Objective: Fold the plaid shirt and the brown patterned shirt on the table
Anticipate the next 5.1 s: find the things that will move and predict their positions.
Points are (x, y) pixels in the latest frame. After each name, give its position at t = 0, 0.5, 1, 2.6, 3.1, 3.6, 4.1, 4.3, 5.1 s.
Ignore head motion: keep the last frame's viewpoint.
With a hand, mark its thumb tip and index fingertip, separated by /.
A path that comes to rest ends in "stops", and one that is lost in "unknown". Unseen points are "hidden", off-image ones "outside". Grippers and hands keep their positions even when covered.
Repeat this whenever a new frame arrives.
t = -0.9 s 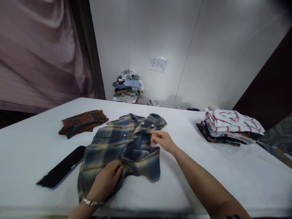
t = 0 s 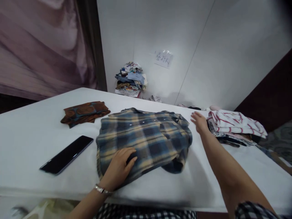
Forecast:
blue and yellow plaid shirt: (141, 141) (141, 144) (145, 137) (140, 144) (139, 131) (137, 132) (148, 142) stops
left hand: (136, 159)/(137, 154) (128, 185)/(134, 169) (125, 157)/(127, 152) (108, 183)/(115, 179) (110, 132)/(111, 137) unknown
right hand: (191, 117)/(190, 117) (185, 168)/(187, 155) (204, 149)/(204, 143) (238, 171)/(231, 169) (185, 100)/(188, 96) (182, 127)/(183, 126) (210, 156)/(207, 154) (208, 155)/(208, 156) (196, 140)/(198, 145)

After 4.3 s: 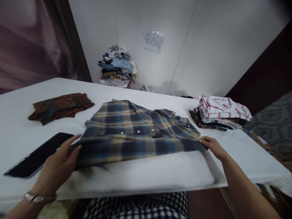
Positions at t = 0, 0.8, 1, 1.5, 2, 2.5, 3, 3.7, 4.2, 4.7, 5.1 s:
blue and yellow plaid shirt: (137, 134) (139, 133) (138, 133) (136, 130) (143, 133) (136, 131) (136, 131) (141, 133) (148, 136) (144, 131) (144, 136)
left hand: (82, 146)/(82, 136) (95, 135)/(95, 135) (103, 130)/(101, 129) (167, 116)/(168, 113) unknown
right hand: (197, 141)/(197, 142) (186, 128)/(188, 133) (184, 130)/(186, 134) (184, 130)/(185, 130) (185, 130)/(185, 130) (186, 132)/(185, 130) (195, 137)/(192, 136) (165, 140)/(163, 130) (164, 141)/(163, 132) (164, 141)/(163, 131) (167, 127)/(164, 125)

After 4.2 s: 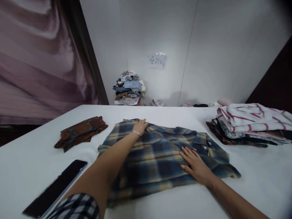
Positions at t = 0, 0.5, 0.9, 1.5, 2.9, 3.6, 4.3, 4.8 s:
blue and yellow plaid shirt: (162, 158) (157, 153) (157, 160) (152, 162) (150, 167) (143, 164) (145, 163) (145, 163)
left hand: (144, 127)/(148, 125) (151, 114)/(151, 113) (140, 165)/(146, 160) (120, 149)/(125, 146) (107, 169)/(113, 167) (112, 171)/(114, 161) (112, 150)/(116, 142) unknown
right hand: (182, 165)/(178, 152) (182, 165)/(178, 151) (183, 147)/(178, 144) (151, 124)/(151, 125) (254, 177)/(255, 168) (156, 135)/(150, 118) (186, 133)/(187, 133) (189, 132)/(189, 125)

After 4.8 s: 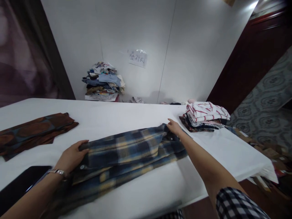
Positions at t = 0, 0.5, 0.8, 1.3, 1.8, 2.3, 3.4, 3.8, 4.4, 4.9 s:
blue and yellow plaid shirt: (125, 158) (127, 160) (144, 153) (147, 153) (149, 152) (159, 148) (139, 153) (143, 154) (155, 147) (157, 147)
right hand: (166, 125)/(166, 120) (166, 126)/(165, 123) (152, 141)/(151, 135) (146, 155)/(144, 146) (147, 153)/(144, 145) (161, 138)/(158, 133) (140, 156)/(137, 146) (130, 149)/(129, 142) (154, 141)/(154, 132) (173, 156)/(172, 153)

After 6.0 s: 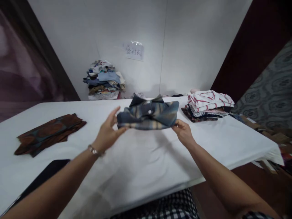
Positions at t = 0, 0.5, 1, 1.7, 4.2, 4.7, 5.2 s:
blue and yellow plaid shirt: (148, 114) (144, 148) (147, 147) (146, 147) (217, 97) stops
brown patterned shirt: (49, 133) (49, 133) (49, 133) (49, 133) (49, 133) (49, 133) (58, 134)
left hand: (129, 128)/(120, 108) (124, 149)/(119, 145) (130, 150)/(128, 144) (144, 165)/(143, 147) unknown
right hand: (170, 128)/(170, 129) (166, 150)/(166, 136) (167, 138)/(166, 134) (156, 149)/(153, 140) (194, 119)/(194, 118) (143, 158)/(138, 155) (147, 157)/(141, 149)

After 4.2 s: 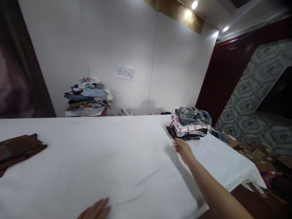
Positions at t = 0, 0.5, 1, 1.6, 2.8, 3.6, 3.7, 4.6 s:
brown patterned shirt: (19, 151) (19, 151) (11, 163) (20, 159) (125, 142) (132, 157) (135, 154) (133, 153)
right hand: (175, 140)/(176, 140) (109, 201)/(103, 196) (120, 195)/(113, 183) (119, 196)/(110, 184) (165, 142)/(163, 140) (140, 170)/(134, 166) (156, 153)/(155, 147) (107, 177)/(99, 177)

